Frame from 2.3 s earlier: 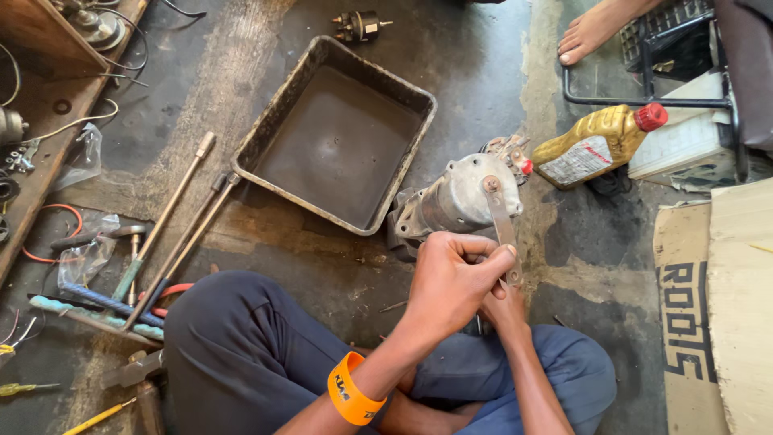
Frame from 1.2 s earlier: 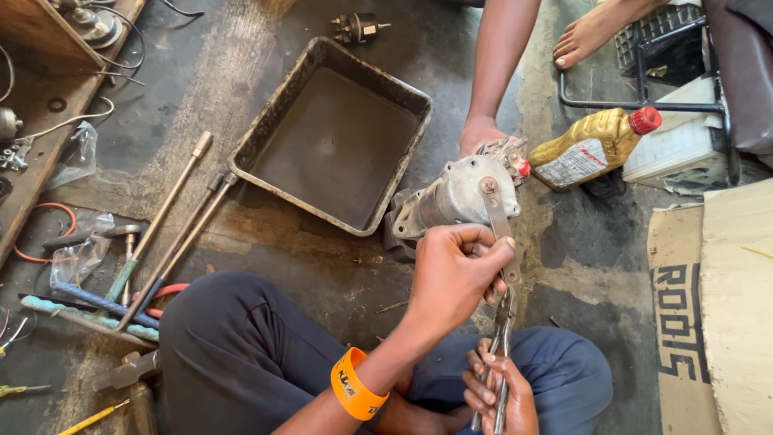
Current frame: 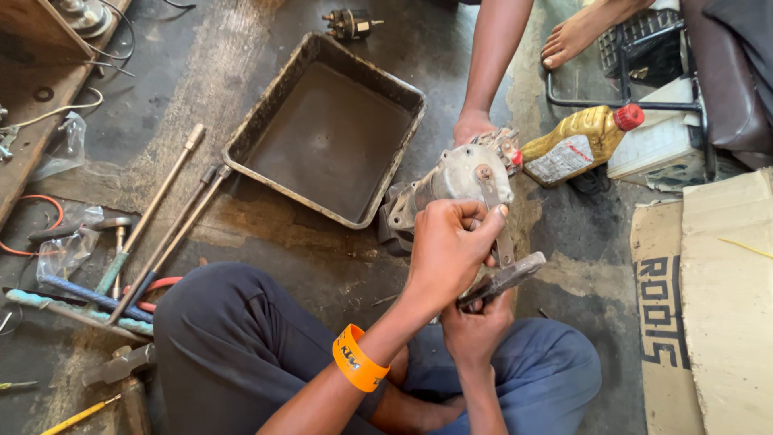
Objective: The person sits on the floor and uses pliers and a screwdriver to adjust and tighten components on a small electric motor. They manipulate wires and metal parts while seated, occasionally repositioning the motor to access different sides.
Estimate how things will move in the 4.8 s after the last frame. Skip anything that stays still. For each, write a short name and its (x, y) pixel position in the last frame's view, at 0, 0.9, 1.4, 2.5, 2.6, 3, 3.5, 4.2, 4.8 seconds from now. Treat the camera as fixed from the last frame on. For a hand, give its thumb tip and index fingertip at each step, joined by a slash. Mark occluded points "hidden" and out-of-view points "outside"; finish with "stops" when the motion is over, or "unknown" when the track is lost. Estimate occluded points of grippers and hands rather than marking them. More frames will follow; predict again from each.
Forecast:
flat metal strip with a hole: (498, 219) (493, 218) (493, 219) (489, 219) (489, 220) (471, 231) (485, 227) (487, 222) (487, 221)
metal pliers: (498, 283) (515, 322) (500, 315) (549, 343) (543, 334) (512, 322) (490, 317) (485, 314) (482, 312)
left hand: (500, 211)/(491, 244) (502, 211)/(491, 245) (500, 216)/(487, 248) (495, 213)/(486, 244) (497, 219)/(483, 250) (458, 225)/(497, 235) (489, 229)/(501, 236) (496, 220)/(496, 236) (497, 219)/(496, 235)
right hand: (447, 287)/(480, 273) (456, 320)/(480, 325) (448, 321)/(469, 322) (478, 315)/(508, 326) (476, 317)/(505, 324) (455, 326)/(479, 327) (444, 328)/(465, 327) (442, 326)/(461, 325) (440, 326)/(457, 324)

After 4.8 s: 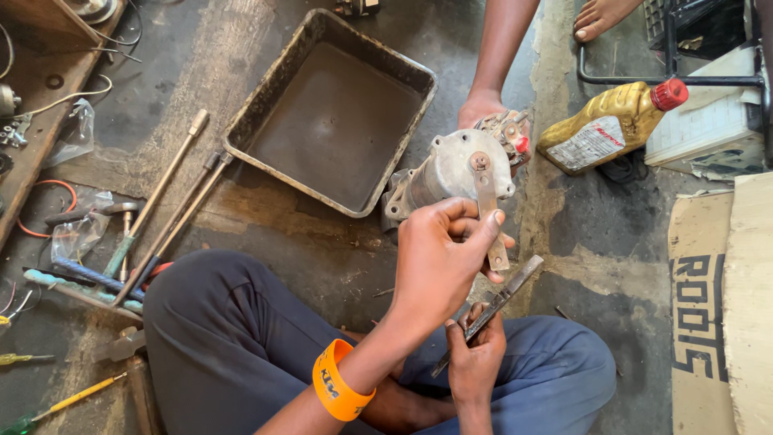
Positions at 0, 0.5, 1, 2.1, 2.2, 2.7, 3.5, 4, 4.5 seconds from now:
metal pliers: (493, 309) (501, 312) (499, 303) (513, 320) (508, 321) (499, 313) (498, 314) (493, 310) (492, 308)
right hand: (448, 322)/(466, 320) (453, 323)/(473, 321) (442, 298)/(471, 306) (453, 314)/(480, 326) (453, 320)/(477, 330) (443, 318)/(469, 319) (447, 315)/(469, 320) (439, 318)/(464, 308) (440, 318)/(464, 305)

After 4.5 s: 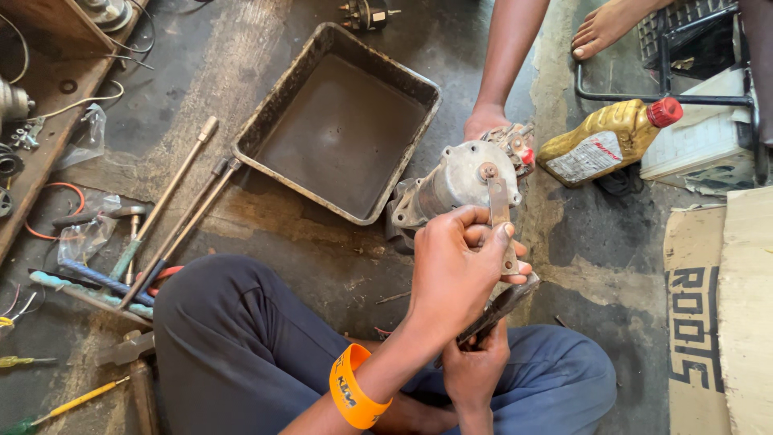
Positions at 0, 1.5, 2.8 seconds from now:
metal pliers: (495, 311) (486, 303) (518, 354)
left hand: (507, 229)/(511, 231) (499, 225)/(502, 234) (494, 219)/(493, 231)
right hand: (445, 320)/(468, 308) (440, 317)/(476, 289) (462, 330)/(489, 345)

